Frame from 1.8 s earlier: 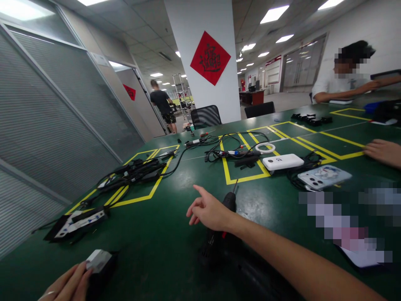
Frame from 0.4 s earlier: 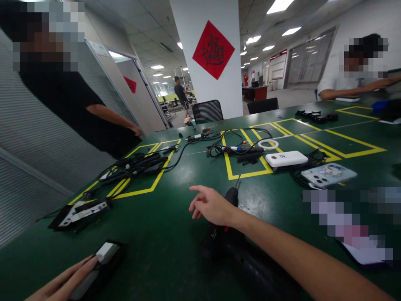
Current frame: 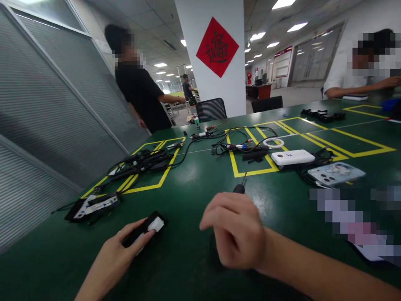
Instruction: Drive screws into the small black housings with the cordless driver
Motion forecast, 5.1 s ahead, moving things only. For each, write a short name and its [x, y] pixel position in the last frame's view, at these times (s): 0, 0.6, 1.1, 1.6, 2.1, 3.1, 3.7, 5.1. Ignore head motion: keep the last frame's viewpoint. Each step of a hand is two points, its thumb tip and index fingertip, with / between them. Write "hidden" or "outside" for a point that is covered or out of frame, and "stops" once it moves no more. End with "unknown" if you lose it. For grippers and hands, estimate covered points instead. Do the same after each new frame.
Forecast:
small black housing with white insert: [144, 232] [213, 181] [214, 180] [214, 180] [213, 180] [212, 178] stops
black and red cordless driver: [231, 222] [231, 224] [231, 220] [274, 192] [276, 208] [258, 209] [252, 202] [259, 209]
left hand: [149, 231]/[147, 219] [217, 184]/[215, 175] [217, 183]/[218, 179] [216, 184]/[217, 179] [216, 183]/[217, 179] [214, 185]/[216, 177] [213, 184]/[215, 177] [214, 181]/[215, 176]
right hand: [211, 228]/[195, 235] [230, 247]/[225, 211] [245, 239]/[236, 195] [252, 195]/[247, 201] [255, 213]/[250, 220] [236, 221]/[236, 220] [233, 217]/[229, 210] [240, 219]/[239, 222]

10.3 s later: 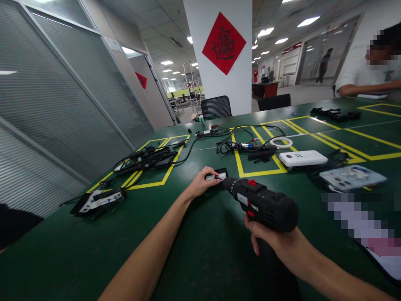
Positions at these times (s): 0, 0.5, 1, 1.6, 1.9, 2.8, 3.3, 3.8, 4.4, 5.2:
black and red cordless driver: [266, 212] [266, 213] [266, 212] [262, 214] [264, 208] [267, 200] stops
right hand: [248, 221]/[246, 227] [249, 223]/[245, 225] [250, 226]/[241, 216] [244, 231]/[240, 222] [249, 223]/[247, 226] [253, 215]/[249, 216] [252, 216]/[247, 215] [252, 216]/[249, 218] [251, 215]/[249, 218] [250, 215]/[245, 210]

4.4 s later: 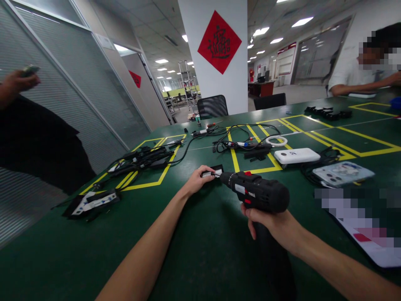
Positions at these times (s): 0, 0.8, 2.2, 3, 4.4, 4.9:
right hand: [246, 212]/[244, 215] [245, 212]/[240, 207] [245, 212]/[242, 211] [246, 212]/[244, 215] stops

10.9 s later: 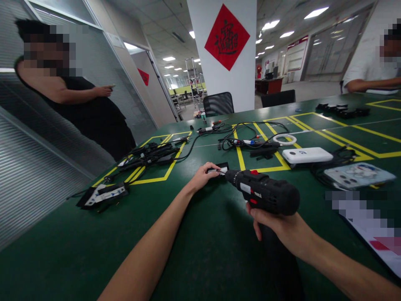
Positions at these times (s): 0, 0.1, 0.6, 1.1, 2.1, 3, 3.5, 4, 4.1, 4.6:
right hand: [250, 209]/[250, 214] [250, 209]/[249, 213] [250, 209]/[249, 214] [250, 211]/[249, 216] [249, 210]/[243, 201] [250, 209]/[244, 199] [250, 210]/[247, 212] [249, 209]/[245, 209] [249, 209]/[244, 208] [247, 214]/[243, 212]

